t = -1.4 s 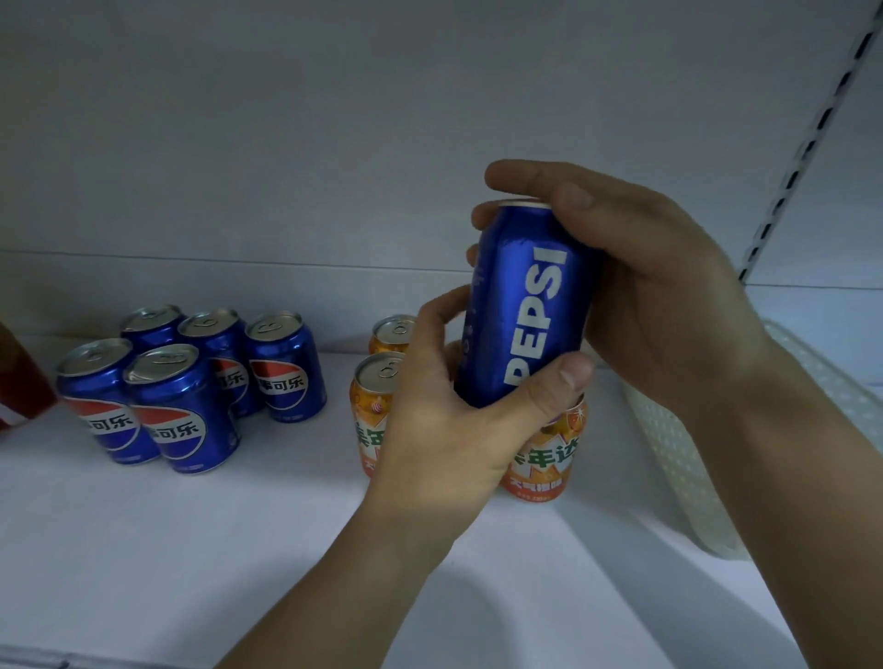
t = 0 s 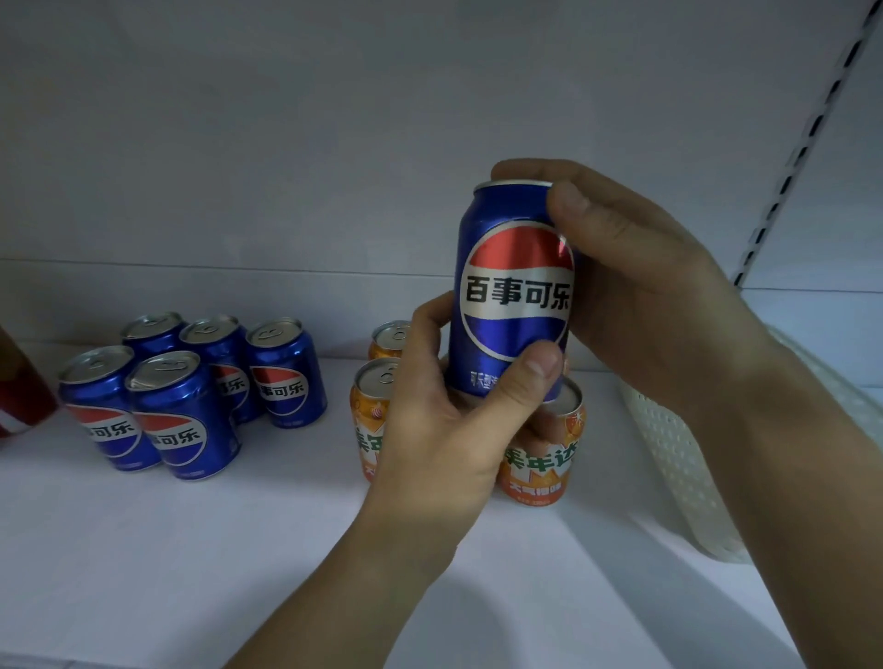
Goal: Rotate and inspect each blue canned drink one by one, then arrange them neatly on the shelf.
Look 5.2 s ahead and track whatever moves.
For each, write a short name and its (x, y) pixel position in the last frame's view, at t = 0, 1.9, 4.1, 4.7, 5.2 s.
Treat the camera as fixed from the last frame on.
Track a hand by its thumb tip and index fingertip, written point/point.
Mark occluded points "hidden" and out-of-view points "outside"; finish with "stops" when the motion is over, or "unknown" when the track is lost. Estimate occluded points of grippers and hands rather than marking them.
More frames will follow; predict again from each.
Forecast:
blue Pepsi can: (513, 287) (525, 282) hidden hidden (251, 418)
left hand: (580, 359)/(497, 296) (525, 356)/(435, 225) (218, 477)/(222, 449) (220, 490)/(230, 463) (220, 487)/(222, 479)
right hand: (548, 208)/(500, 186) (626, 239)/(535, 224) unknown

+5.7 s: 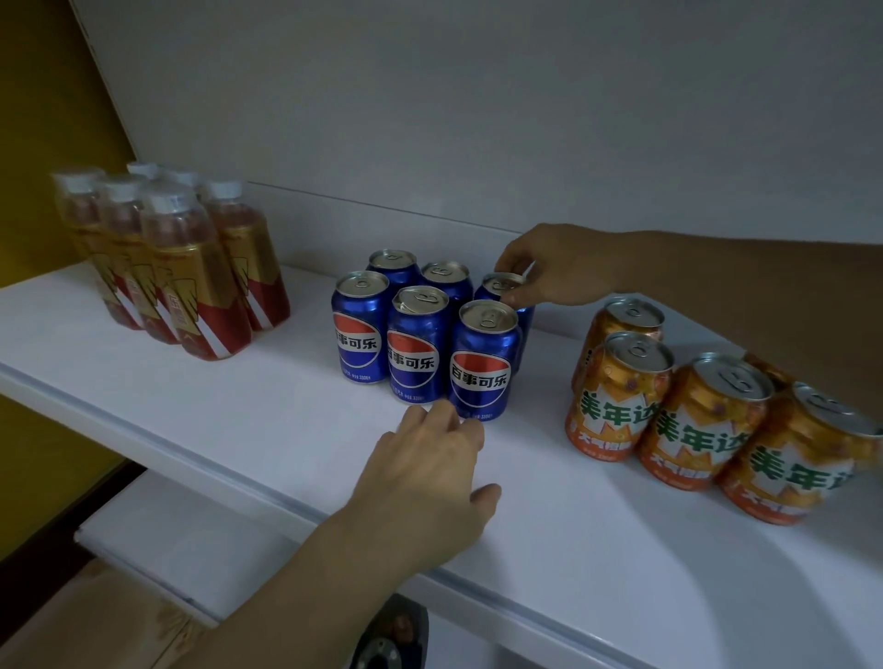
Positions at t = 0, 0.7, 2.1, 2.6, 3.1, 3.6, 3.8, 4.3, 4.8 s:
blue Pepsi can: (508, 303) (719, 256) outside outside outside outside outside outside outside
left hand: (501, 474)/(480, 433) (736, 369)/(645, 232) outside outside outside outside outside outside outside
right hand: (497, 298)/(498, 273) (772, 144)/(715, 96) outside outside outside outside outside outside outside

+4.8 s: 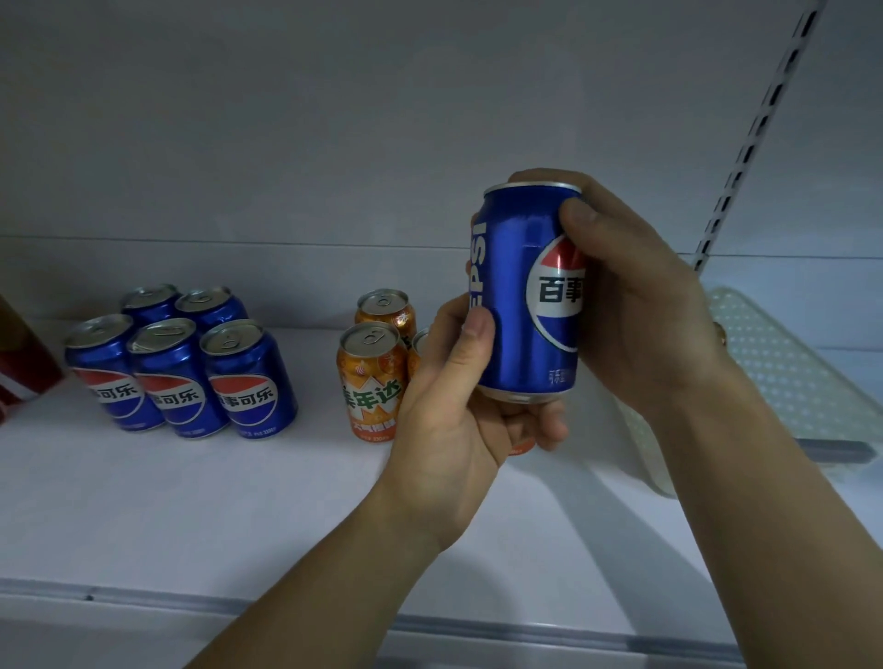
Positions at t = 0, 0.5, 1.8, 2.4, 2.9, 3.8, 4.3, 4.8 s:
blue Pepsi can: (527, 291) (537, 295) (501, 261) (444, 247) hidden hidden (254, 302) (257, 315)
left hand: (493, 313)/(520, 300) (526, 337)/(512, 294) (472, 298)/(407, 223) (454, 331)/(401, 250) unknown
right hand: (553, 218)/(510, 199) (554, 206)/(522, 191) (599, 227)/(543, 220) (459, 302)/(495, 124) unknown

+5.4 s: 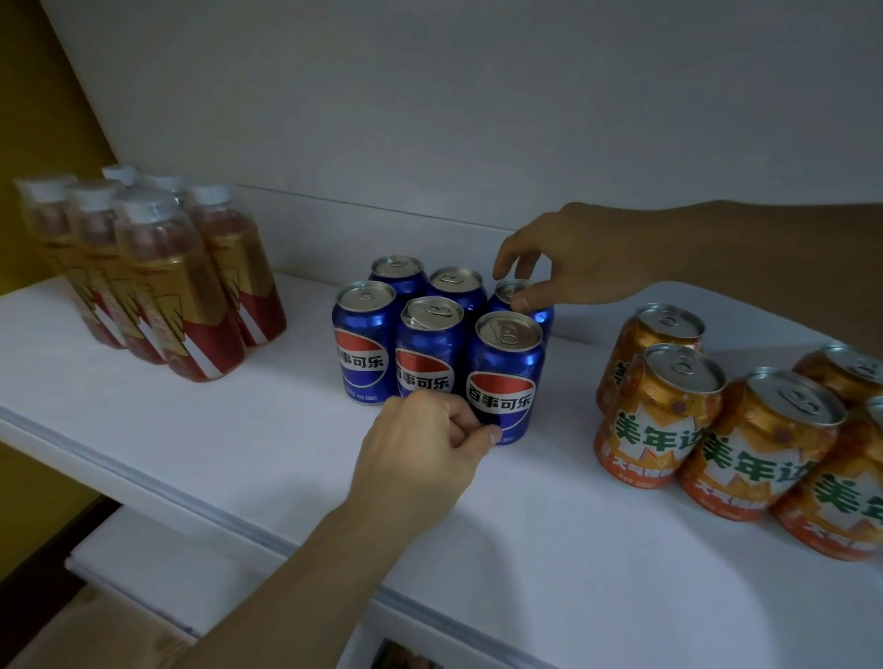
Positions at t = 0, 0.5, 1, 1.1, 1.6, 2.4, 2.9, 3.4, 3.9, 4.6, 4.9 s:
blue Pepsi can: (524, 308) (530, 321) (536, 334) stops
blue Pepsi can with dented rim: (429, 349) (429, 363) (473, 294) (523, 273) outside outside outside outside outside outside outside
left hand: (497, 424)/(475, 447) (426, 416)/(409, 435) (517, 384)/(447, 284) (577, 373)/(487, 259) outside outside outside outside outside outside outside
right hand: (502, 292)/(491, 269) (405, 338)/(392, 300) (471, 179)/(456, 165) (549, 134)/(530, 125) outside outside outside outside outside outside outside

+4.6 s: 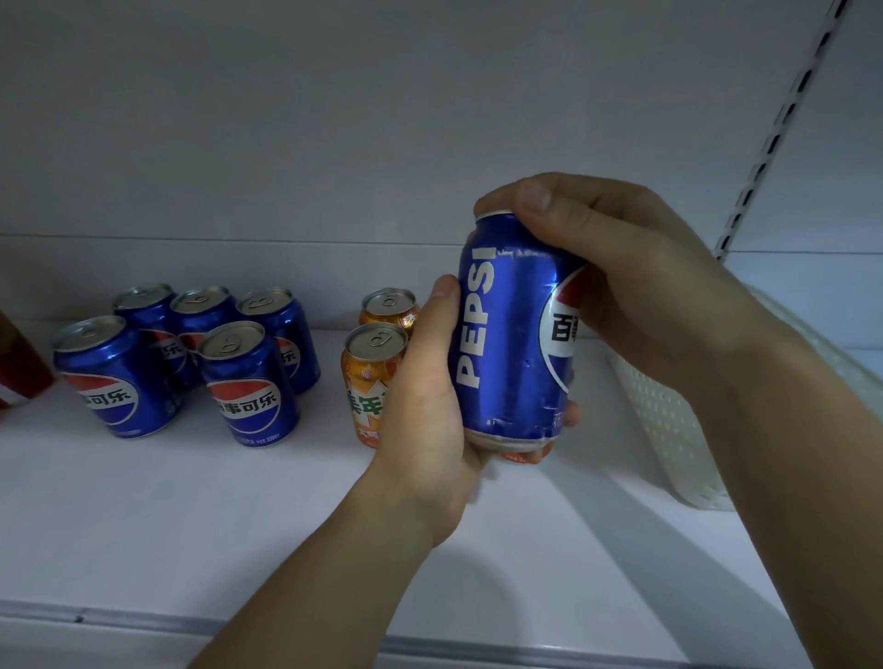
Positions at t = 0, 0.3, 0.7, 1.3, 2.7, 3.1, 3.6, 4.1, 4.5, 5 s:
blue Pepsi can with dented rim: (517, 330) (533, 332) (508, 322) (525, 262) (489, 250) (490, 259) (485, 238) (519, 252) (742, 263) (760, 342)
left hand: (466, 283)/(558, 302) (481, 291)/(555, 291) (451, 278)/(556, 315) (524, 325)/(476, 264) (506, 348)/(429, 221) (518, 348)/(458, 231) (540, 358)/(478, 252) (570, 347)/(535, 271) (685, 394)/(688, 302) (765, 457)/(753, 411)
right hand: (518, 204)/(483, 230) (528, 202)/(488, 216) (531, 197)/(487, 210) (585, 141)/(541, 190) (531, 241)/(528, 144) (490, 287)/(499, 162) (450, 336)/(470, 155) (484, 308)/(488, 170) (694, 349)/(640, 174) (817, 390)/(742, 318)

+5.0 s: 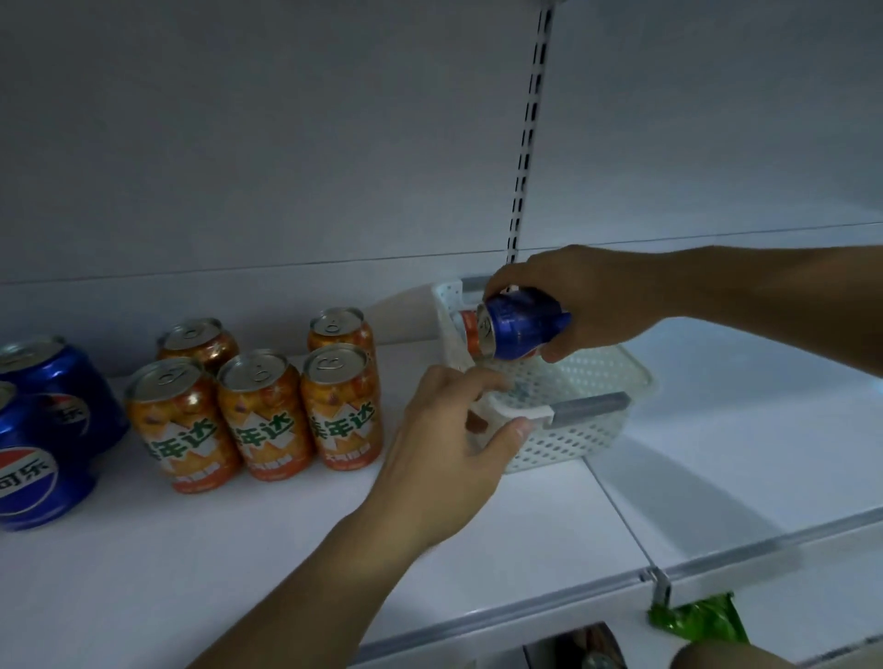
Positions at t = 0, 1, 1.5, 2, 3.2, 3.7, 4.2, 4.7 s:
blue Pepsi can with dented rim: (526, 324) (514, 366) (514, 366) (514, 366) (514, 366) hidden hidden hidden
blue Pepsi can: outside outside outside outside (204, 294) (282, 292) (297, 279) (331, 297)
left hand: (524, 419)/(516, 383) (422, 412)/(433, 367) outside/(9, 498) outside (275, 339)/(179, 240) (310, 317)/(232, 250) (284, 311)/(286, 283) (258, 315)/(329, 305)
right hand: (575, 356)/(520, 305) (483, 346)/(455, 295) (79, 417)/(70, 383) outside (116, 214)/(103, 183) (281, 209)/(275, 208) (316, 191)/(276, 184) (326, 196)/(283, 184)

